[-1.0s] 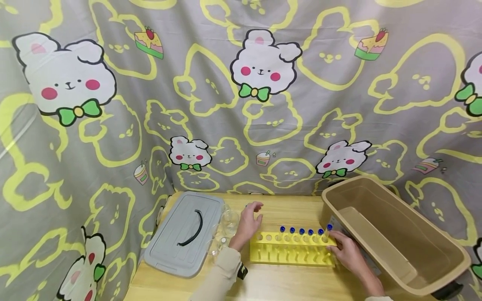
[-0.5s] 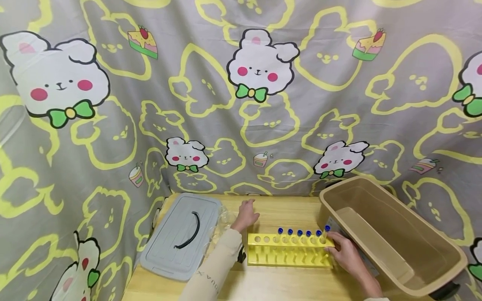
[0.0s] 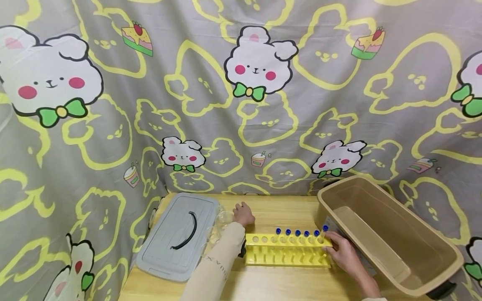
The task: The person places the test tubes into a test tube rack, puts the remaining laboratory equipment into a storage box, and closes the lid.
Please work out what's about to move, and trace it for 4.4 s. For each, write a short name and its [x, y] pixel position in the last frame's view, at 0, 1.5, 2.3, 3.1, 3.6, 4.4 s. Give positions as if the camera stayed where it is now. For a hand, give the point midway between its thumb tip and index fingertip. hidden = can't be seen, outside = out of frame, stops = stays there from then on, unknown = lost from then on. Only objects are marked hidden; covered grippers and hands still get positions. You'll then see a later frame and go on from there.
test tube with blue cap: hidden [252, 210] [257, 207] [259, 222] [257, 231] [258, 238]
left hand: [249, 211] [251, 199] [259, 191] [263, 207] [263, 215] [262, 225]

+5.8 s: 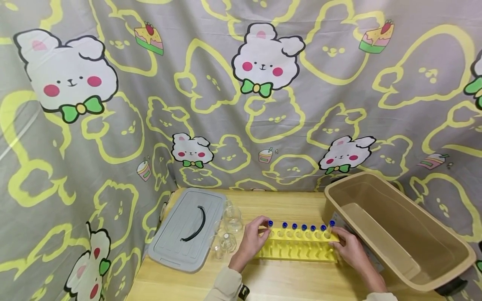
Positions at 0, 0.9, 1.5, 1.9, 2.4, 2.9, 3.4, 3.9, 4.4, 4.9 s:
yellow test tube rack: [294, 245] [294, 245] [294, 244] [292, 240] [287, 232] [283, 225] [280, 218] [277, 211] [275, 204] [274, 200]
left hand: [272, 229] [268, 230] [230, 228] [222, 235] [219, 240] [213, 242] stops
right hand: [333, 239] [333, 238] [332, 238] [330, 234] [323, 226] [318, 220] [313, 213] [309, 207] [304, 199] [303, 194]

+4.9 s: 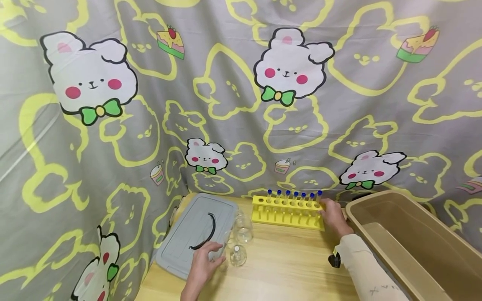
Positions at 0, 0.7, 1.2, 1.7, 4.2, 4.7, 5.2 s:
brown plastic storage box: [422, 254] [422, 254] [422, 254] [422, 254] hidden hidden [384, 269]
right hand: [321, 208] [325, 202] [331, 201] [361, 227] unknown

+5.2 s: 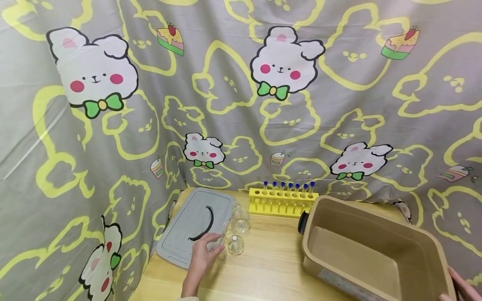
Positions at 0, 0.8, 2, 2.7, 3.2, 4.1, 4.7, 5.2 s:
brown plastic storage box: [372, 253] [338, 248] [306, 240] stops
small glass beaker: [219, 251] [219, 251] [220, 249] [217, 248] [217, 229] [288, 205] [310, 209] [323, 219]
left hand: [221, 244] [221, 244] [221, 244] [219, 242] [221, 224] [293, 200] [317, 206] [330, 222]
right hand: [446, 282] [398, 259] [363, 240] stops

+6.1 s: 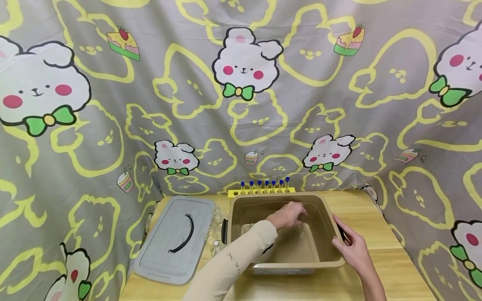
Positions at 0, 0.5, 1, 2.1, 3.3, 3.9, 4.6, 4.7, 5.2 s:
left hand: [305, 221] [306, 222] [304, 221] [260, 201] [214, 239] [218, 247] stops

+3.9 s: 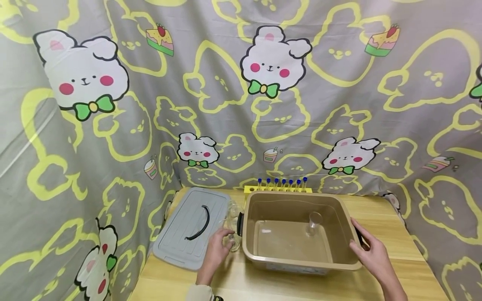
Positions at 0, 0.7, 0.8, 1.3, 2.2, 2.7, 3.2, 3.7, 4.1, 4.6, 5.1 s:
glass alcohol lamp: [233, 242] [233, 242] [233, 242] [233, 242] [225, 237] [216, 226] [236, 211] [265, 205] [284, 209] [297, 212] [300, 216]
left hand: [233, 239] [234, 238] [233, 238] [233, 238] [223, 232] [214, 221] [236, 206] [266, 200] [288, 204] [303, 208] [306, 214]

